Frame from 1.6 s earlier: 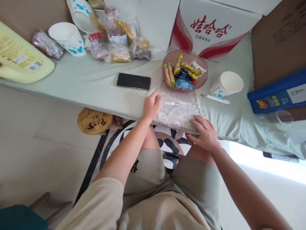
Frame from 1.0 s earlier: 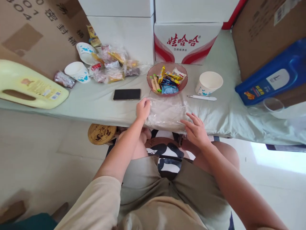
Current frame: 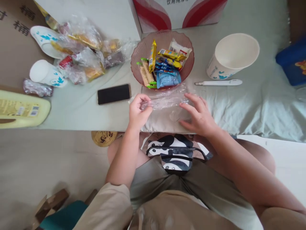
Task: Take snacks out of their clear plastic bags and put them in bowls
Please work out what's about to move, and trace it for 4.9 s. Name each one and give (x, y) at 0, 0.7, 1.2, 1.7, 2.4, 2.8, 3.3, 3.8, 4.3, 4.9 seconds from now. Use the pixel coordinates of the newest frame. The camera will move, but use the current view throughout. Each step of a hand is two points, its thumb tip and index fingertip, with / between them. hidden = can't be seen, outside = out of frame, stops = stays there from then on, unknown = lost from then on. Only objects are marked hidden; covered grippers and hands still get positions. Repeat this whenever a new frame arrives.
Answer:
empty clear plastic bag: (165, 102) (167, 108) (176, 104) (173, 103) (171, 109) (180, 128) (193, 96) (190, 100) (188, 124) (183, 111)
left hand: (149, 106)/(148, 103) (149, 116)/(144, 116) (148, 113)/(139, 112) (141, 99)/(138, 104) (145, 108)/(142, 100) (162, 116)/(166, 109) (166, 110)/(173, 100) (183, 118)/(182, 106) (169, 101)/(171, 109) (174, 111)/(169, 96)
right hand: (180, 120)/(177, 106) (188, 122)/(189, 118) unknown

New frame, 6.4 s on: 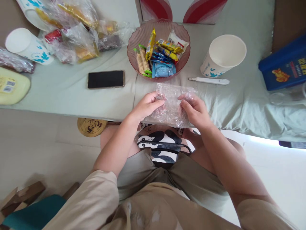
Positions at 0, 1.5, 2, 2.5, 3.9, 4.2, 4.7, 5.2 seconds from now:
empty clear plastic bag: (171, 104) (173, 112) (172, 121) (177, 104) (185, 101) (180, 102) (199, 82) (235, 28)
left hand: (166, 102)/(166, 101) (165, 105)/(163, 105) (169, 111)/(166, 114) (169, 100)/(166, 96) (176, 100)/(171, 95) (172, 102)/(165, 99) (197, 84)/(184, 79) (236, 22)/(238, 7)
right hand: (178, 101)/(177, 101) (193, 97)/(185, 106) (177, 117)/(179, 118) (184, 100)/(188, 104) (200, 94)/(200, 99) (196, 94)/(192, 100) (217, 77)/(208, 86) (224, 79)/(216, 87)

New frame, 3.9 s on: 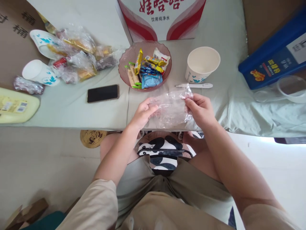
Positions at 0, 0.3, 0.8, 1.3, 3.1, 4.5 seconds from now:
empty clear plastic bag: (170, 107) (165, 109) (179, 90) (204, 44) (199, 68) hidden
left hand: (160, 107)/(158, 104) (158, 110)/(153, 108) (176, 93)/(166, 89) (203, 40)/(201, 29) (202, 55)/(212, 53) (138, 108)/(145, 106)
right hand: (182, 101)/(183, 104) (178, 101)/(176, 106) (193, 85)/(188, 93) (201, 85)/(196, 93) (206, 83)/(202, 89) (139, 101)/(142, 102)

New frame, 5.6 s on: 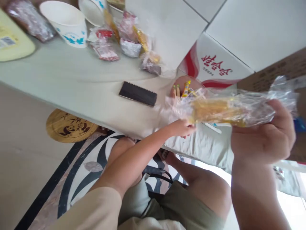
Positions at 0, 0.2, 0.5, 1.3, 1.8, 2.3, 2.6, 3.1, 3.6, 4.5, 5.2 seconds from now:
clear plastic snack bag: (227, 109) (201, 139) (200, 130) (199, 136) (197, 136) (206, 133) (199, 135) (200, 123) (195, 132) (197, 138) (197, 136)
yellow wrapped snack cake: (218, 111) (203, 138) (200, 130) (202, 128) (199, 128) (204, 131) (199, 133) (200, 123) (194, 132) (197, 138) (197, 135)
white utility knife: (212, 127) (212, 127) (212, 127) (212, 127) (212, 127) (212, 127) (213, 125) (213, 129) (229, 140) (215, 136) (213, 133)
left hand: (195, 126)/(193, 132) (209, 127)/(210, 139) (211, 137)/(205, 127) (208, 122)/(202, 121) (205, 126)/(200, 123) (214, 140)/(203, 127) (206, 139)/(199, 126) (205, 127)/(198, 114) (205, 130)/(196, 124) (204, 136)/(198, 134) (204, 127)/(198, 125)
right hand: (249, 120)/(253, 98) (222, 131)/(216, 118) (213, 131)/(219, 121) (198, 140)/(195, 128) (197, 144)/(196, 138) (201, 137)/(204, 131) (213, 132)/(212, 125) (218, 132)/(211, 129) (234, 138)/(229, 131) (217, 134)/(209, 136) (212, 132)/(211, 128)

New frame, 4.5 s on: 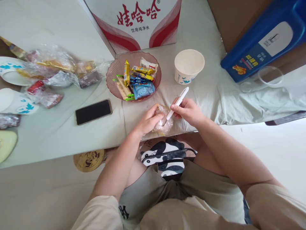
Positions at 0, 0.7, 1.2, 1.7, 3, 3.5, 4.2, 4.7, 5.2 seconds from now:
clear plastic snack bag: (162, 120) (161, 118) (152, 111) (154, 113) (148, 113) (150, 118) (148, 115) (142, 117) (142, 118)
yellow wrapped snack cake: (161, 119) (160, 116) (146, 106) (154, 114) (150, 115) (156, 120) (151, 119) (157, 106) (173, 91)
white utility knife: (175, 106) (187, 98) (192, 94) stops
left hand: (166, 114)/(163, 113) (156, 106)/(158, 105) (150, 111)/(141, 104) (131, 116)/(124, 107) (130, 110)/(131, 117) (128, 112)/(129, 112) (128, 110)/(124, 116) (117, 109)/(114, 115) (117, 110)/(114, 114)
right hand: (167, 107)/(173, 109) (184, 98)/(182, 93) (168, 118)/(161, 109) (180, 99)/(178, 97) (167, 111)/(164, 110) (165, 131)/(162, 134) (157, 123)/(147, 110) (155, 116)/(153, 107) (166, 91)/(165, 86)

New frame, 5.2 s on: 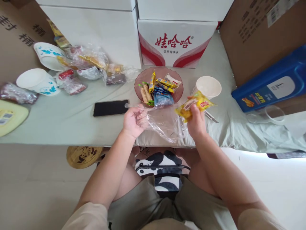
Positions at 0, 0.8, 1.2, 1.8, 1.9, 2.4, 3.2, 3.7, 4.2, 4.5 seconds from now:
clear plastic snack bag: (163, 123) (164, 127) (163, 127) (158, 132) (158, 132) (162, 130) (165, 127) (164, 124) (162, 123) (167, 123)
yellow wrapped snack cake: (194, 105) (189, 85) (179, 89) (166, 93) (165, 95) (175, 91) stops
left hand: (143, 110)/(138, 113) (148, 117)/(144, 120) (151, 119)/(145, 121) (150, 120)/(144, 122) (150, 120)/(145, 122) (147, 119)/(143, 120) (153, 120)/(152, 124) (140, 123)/(140, 118) (136, 123)/(133, 121) (161, 157)/(163, 142)
right hand: (190, 104)/(186, 100) (181, 84)/(186, 81) unknown

